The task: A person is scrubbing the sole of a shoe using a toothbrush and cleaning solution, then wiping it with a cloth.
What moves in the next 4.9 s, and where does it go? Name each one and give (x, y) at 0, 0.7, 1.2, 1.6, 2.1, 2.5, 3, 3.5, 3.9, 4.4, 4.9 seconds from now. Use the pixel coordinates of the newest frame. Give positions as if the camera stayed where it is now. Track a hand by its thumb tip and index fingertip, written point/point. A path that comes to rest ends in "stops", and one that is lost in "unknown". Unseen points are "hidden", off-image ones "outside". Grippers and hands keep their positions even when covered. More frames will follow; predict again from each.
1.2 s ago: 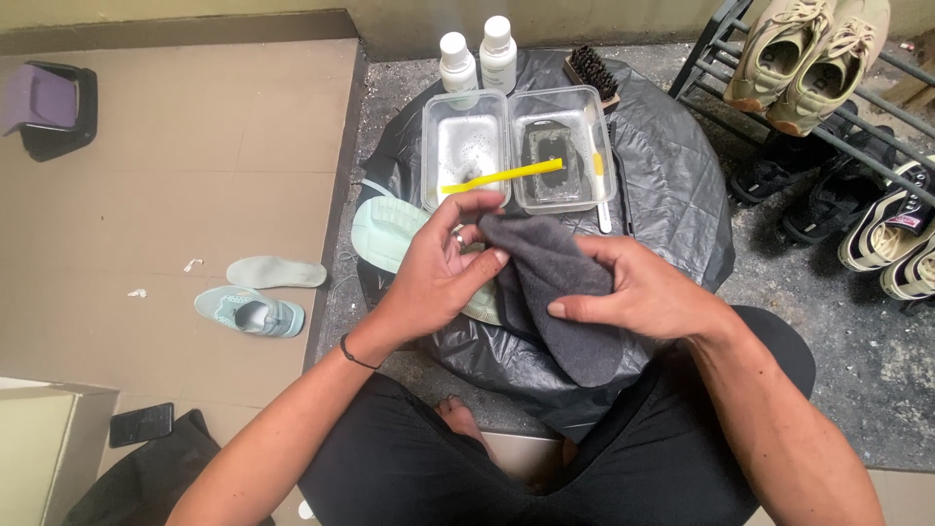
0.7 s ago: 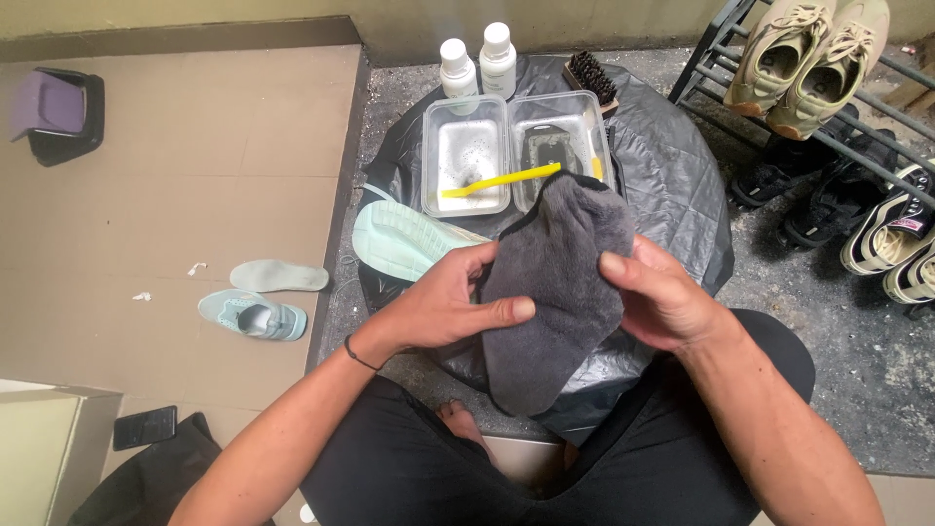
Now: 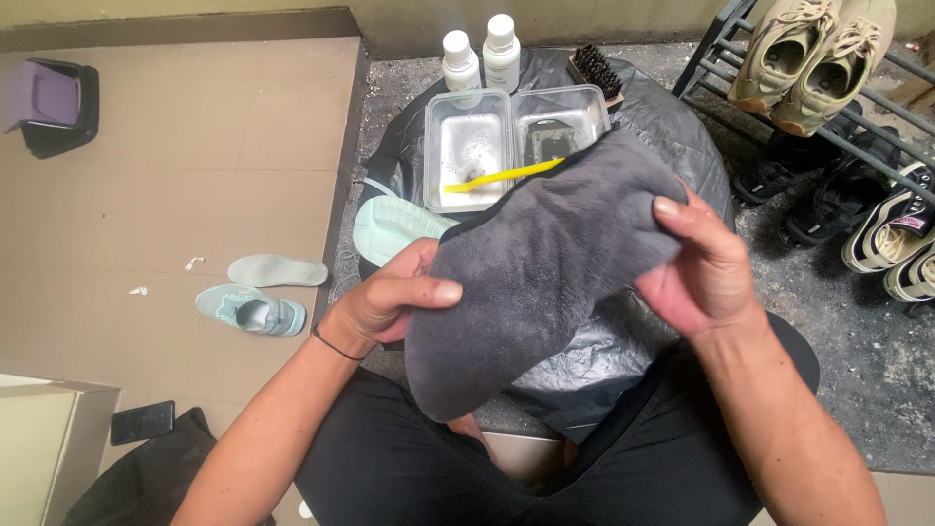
dark grey cloth: (538, 275) (539, 274) (554, 261) (516, 281) (531, 270) (545, 252) (590, 281) (572, 254) (545, 261) (541, 290) (548, 258)
left hand: (463, 300)/(494, 285) (479, 219)/(517, 209) (508, 258)/(504, 259) (471, 242)/(478, 233) (477, 233)/(468, 221) (477, 263)/(485, 242) (498, 248)/(489, 207) (473, 340)/(492, 229) (470, 326)/(489, 238) stops
right hand: (646, 206)/(627, 171) (590, 241)/(579, 173) (589, 248)/(584, 171) (571, 248)/(561, 258) (581, 257)/(588, 212) (589, 246)/(604, 229) (583, 282)/(605, 249) (567, 258)/(548, 228) (514, 283)/(507, 260) (512, 306)/(489, 290) (498, 245)/(501, 235)

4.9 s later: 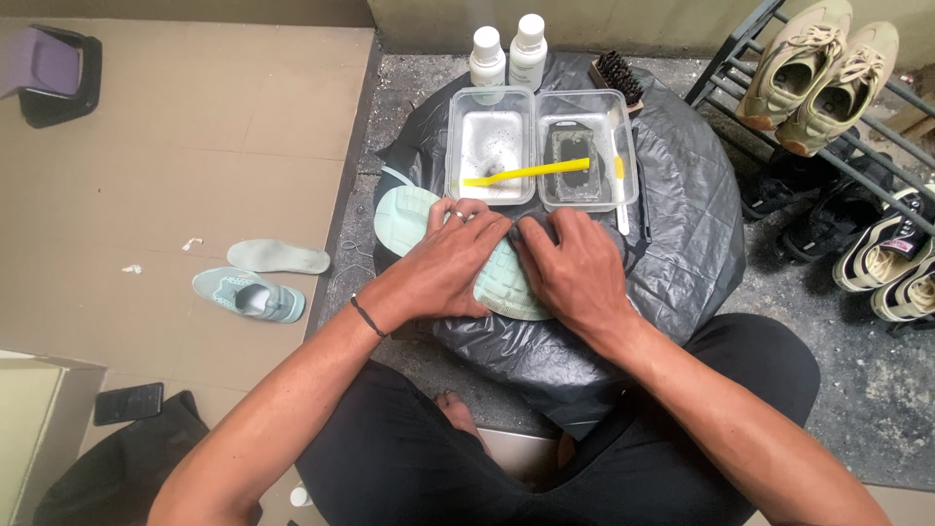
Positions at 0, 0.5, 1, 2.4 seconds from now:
dark grey cloth: (570, 251) (557, 274) (570, 273) (702, 230)
left hand: (481, 315)/(509, 232) (481, 312)/(514, 232) (480, 313)/(512, 233) (498, 337)/(525, 224)
right hand: (521, 237)/(525, 226) (522, 292)/(515, 279) (537, 283)/(535, 273) (690, 176)/(681, 163)

